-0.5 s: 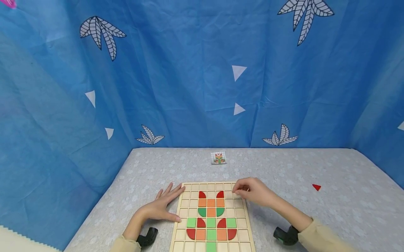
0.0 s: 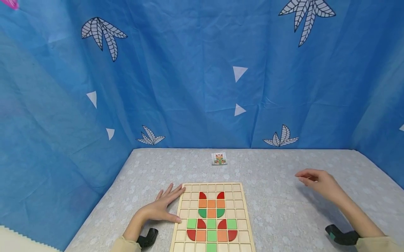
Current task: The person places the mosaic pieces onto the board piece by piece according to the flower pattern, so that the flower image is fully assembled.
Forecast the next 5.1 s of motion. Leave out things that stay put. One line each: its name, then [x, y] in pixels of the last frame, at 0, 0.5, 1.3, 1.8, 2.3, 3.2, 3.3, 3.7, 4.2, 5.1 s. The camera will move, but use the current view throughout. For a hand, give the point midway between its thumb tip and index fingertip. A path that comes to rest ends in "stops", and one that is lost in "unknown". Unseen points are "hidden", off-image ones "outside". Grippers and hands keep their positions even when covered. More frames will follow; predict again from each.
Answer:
small red triangular mosaic piece: [318, 188] [318, 188] [318, 188] [312, 187] [302, 182] [235, 179] [230, 181] [216, 188] [210, 193] [212, 192]
right hand: [299, 179] [321, 188] [317, 192] [312, 189] [302, 185] [234, 182] [228, 184] [213, 192] [207, 198] [210, 197]

